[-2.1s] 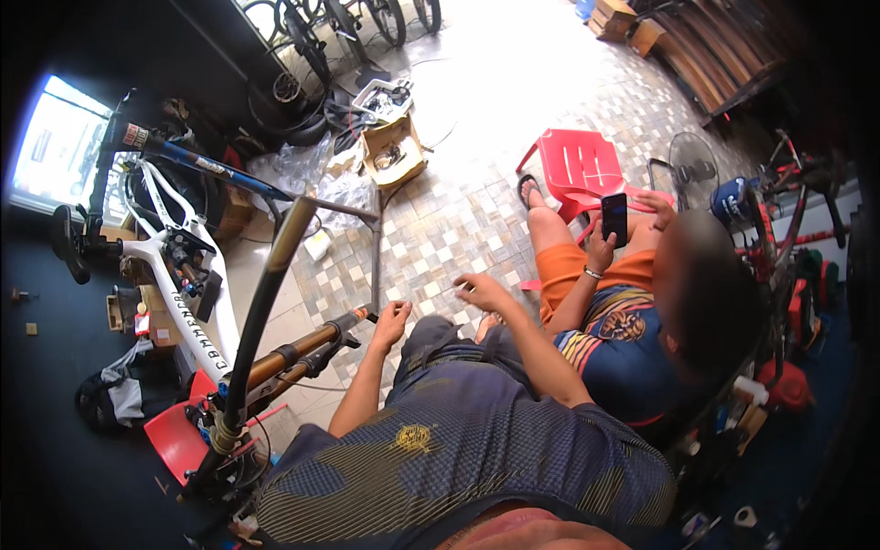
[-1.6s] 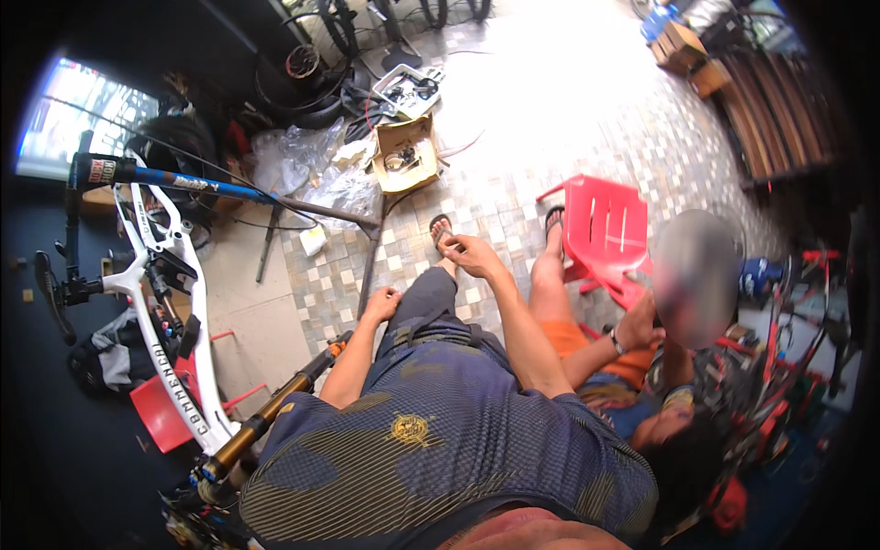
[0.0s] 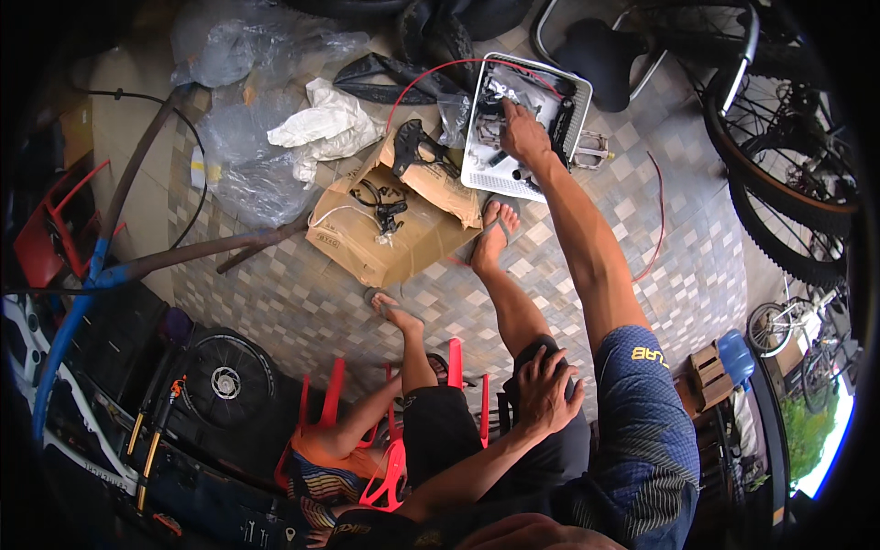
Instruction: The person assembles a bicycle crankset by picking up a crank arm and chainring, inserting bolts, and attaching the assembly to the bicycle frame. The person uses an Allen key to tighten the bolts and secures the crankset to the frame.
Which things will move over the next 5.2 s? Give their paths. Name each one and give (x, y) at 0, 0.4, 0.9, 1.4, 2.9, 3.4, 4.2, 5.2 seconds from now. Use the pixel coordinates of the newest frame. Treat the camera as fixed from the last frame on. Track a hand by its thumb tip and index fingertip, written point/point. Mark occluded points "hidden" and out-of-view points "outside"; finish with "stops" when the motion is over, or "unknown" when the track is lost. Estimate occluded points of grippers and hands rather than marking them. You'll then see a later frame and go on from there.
black rear derailleur: (495, 110) (496, 102) (564, 241) (598, 313) outside outside outside (204, 509)
left hand: (579, 381)/(573, 370) (580, 370)/(574, 360) (499, 247)/(487, 209) (572, 273)/(580, 279) outside outside outside (204, 513)/(204, 509)
right hand: (506, 128)/(507, 99) (510, 119)/(518, 96) (593, 262)/(596, 242) (623, 327)/(641, 317) outside outside outside (206, 492)/(203, 485)

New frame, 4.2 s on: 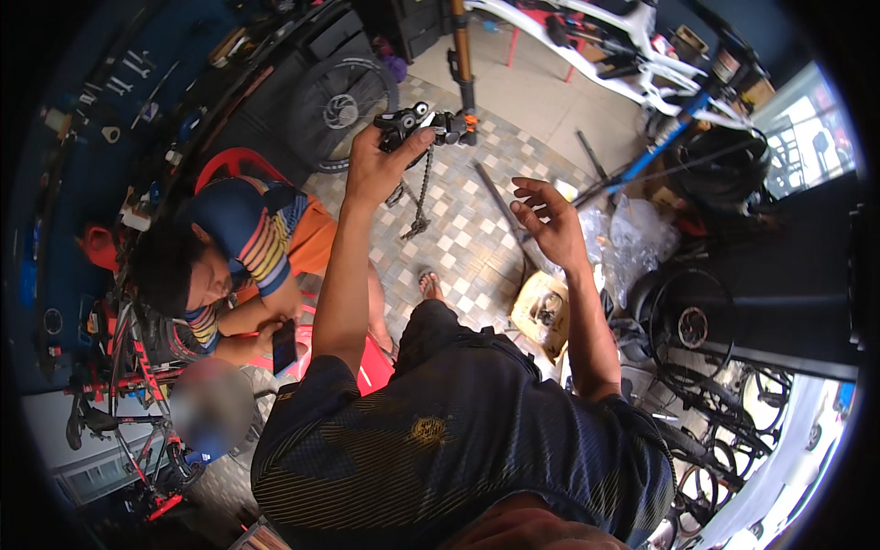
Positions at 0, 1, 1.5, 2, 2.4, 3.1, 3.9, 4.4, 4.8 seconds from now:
black rear derailleur: (415, 129) (318, 28) (361, 1) outside outside outside outside outside outside
left hand: (430, 132)/(423, 127) (325, 30)/(319, 30) (363, 4)/outside outside outside outside outside outside outside
right hand: (515, 209)/(517, 186) (386, 78)/(385, 76) (372, 4)/outside outside outside outside (560, 34)/(562, 39) (564, 37)/(565, 40) (564, 28)/(564, 33)

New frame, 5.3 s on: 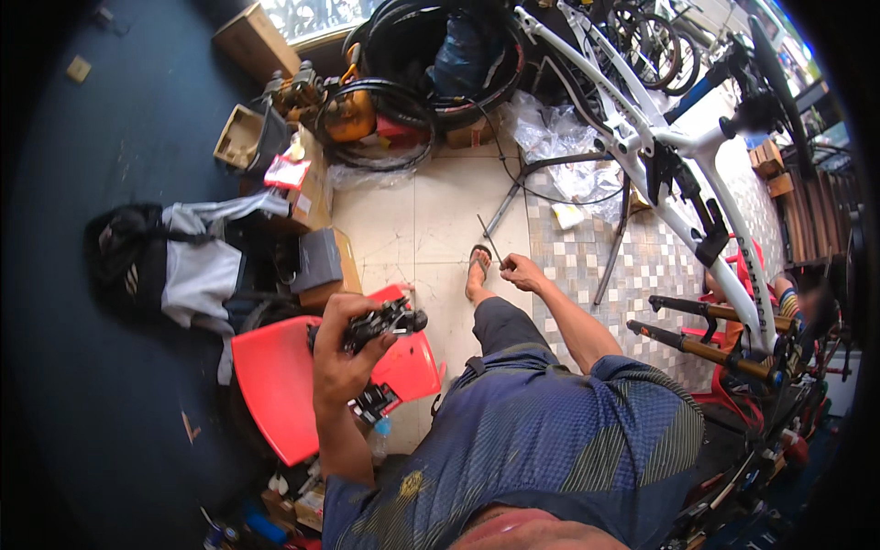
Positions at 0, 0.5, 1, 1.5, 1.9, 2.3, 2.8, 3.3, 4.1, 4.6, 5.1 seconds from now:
black rear derailleur: (384, 323) (440, 80) (471, 40) (477, 33) (490, 27) (508, 27) stops
long L-shaped Allen key: (491, 242) (519, 147) (494, 76) (483, 51) (479, 44) (488, 41) (488, 41) (489, 42) (477, 46) stops
left hand: (396, 335)/(377, 309) (445, 83)/(439, 76) (474, 42)/(478, 37) (479, 33)/(486, 33) (489, 30)/(499, 30) (502, 29)/(516, 28) stops
right hand: (501, 272)/(503, 267) (518, 160)/(517, 161) (491, 90)/(488, 95) (476, 64)/(478, 69) (462, 52)/(471, 52) (467, 46)/(477, 51) (468, 44)/(477, 47) (471, 44)/(475, 47) (482, 39)/(480, 47) (483, 35)/(483, 43) (487, 33)/(483, 40)

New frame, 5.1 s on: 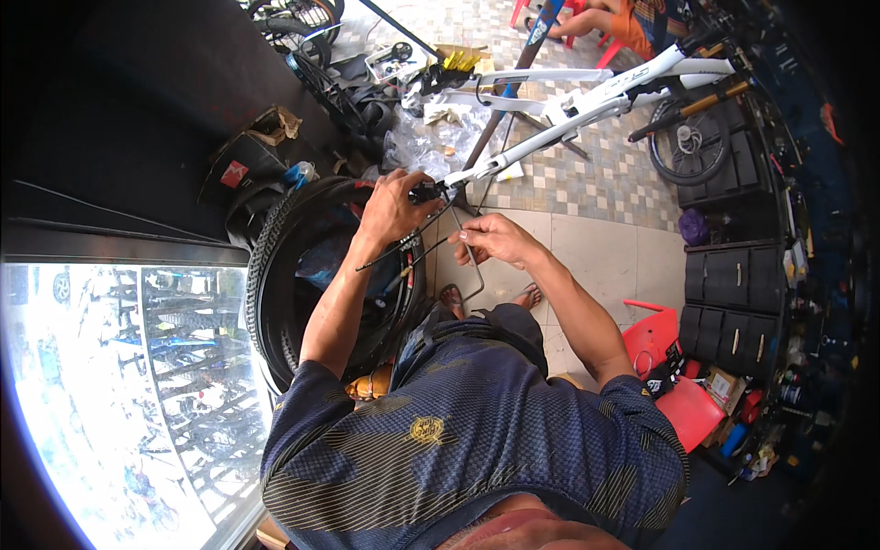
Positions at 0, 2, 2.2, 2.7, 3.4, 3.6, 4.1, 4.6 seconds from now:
black rear derailleur: (426, 192) (424, 198) (423, 193) (423, 192) (434, 195) (448, 196) stops
left hand: (439, 205)/(428, 183) (436, 208)/(426, 185) (435, 204)/(425, 181) (437, 202)/(427, 178) (438, 199)/(435, 180) (435, 184)/(435, 181) stops
right hand: (457, 236)/(454, 241) (457, 235)/(460, 243) (456, 234)/(458, 241) (455, 231)/(461, 238) (467, 268)/(477, 270) (466, 263)/(473, 265) stops

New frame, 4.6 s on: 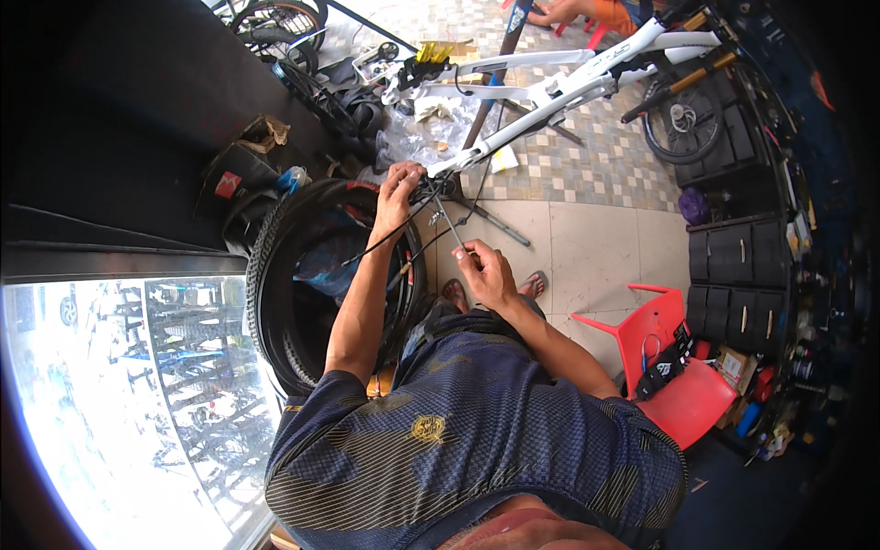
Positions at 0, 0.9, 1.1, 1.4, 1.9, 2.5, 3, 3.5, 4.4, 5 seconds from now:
long L-shaped Allen key: (452, 228) (445, 221) (447, 222) (446, 221) (489, 257) (619, 289) (631, 340) (636, 338) hidden hidden
left hand: (413, 176)/(422, 175) (409, 179)/(420, 175) (410, 178)/(420, 175) (409, 177)/(419, 175) (367, 197)/(378, 191) (553, 265)/(538, 280) (550, 304)/(532, 321) (561, 326)/(546, 326) (470, 194)/(460, 194) (454, 160)/(440, 157)
right hand: (458, 252)/(460, 255) (456, 254)/(460, 262) (456, 251)/(459, 261) (460, 241)/(460, 263) (502, 283)/(507, 292) (617, 311)/(615, 318) (624, 337)/(624, 340) (621, 337)/(618, 344) (611, 313)/(610, 313) (613, 296)/(613, 297)

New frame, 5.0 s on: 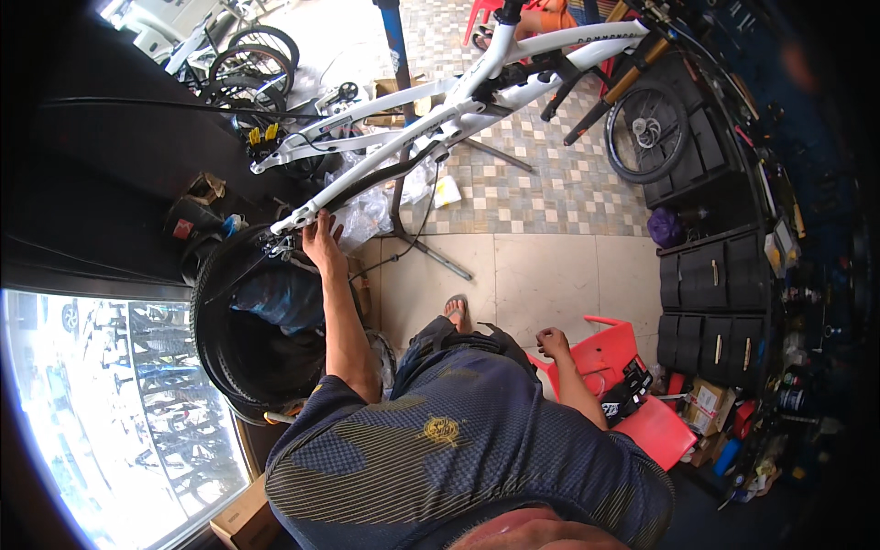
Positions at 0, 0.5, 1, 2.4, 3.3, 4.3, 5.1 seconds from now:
left hand: (320, 212)/(315, 209) (318, 212)/(320, 214) (319, 212)/(319, 214) (534, 265)/(514, 266) (637, 215)/(627, 215) (669, 174)/(661, 177) (657, 114)/(650, 118)
right hand: (536, 332)/(538, 333) (529, 320)/(532, 321) (530, 325)/(532, 325) (575, 341)/(576, 345) (675, 230)/(675, 237) (707, 105)/(712, 120) (688, 78)/(691, 84)

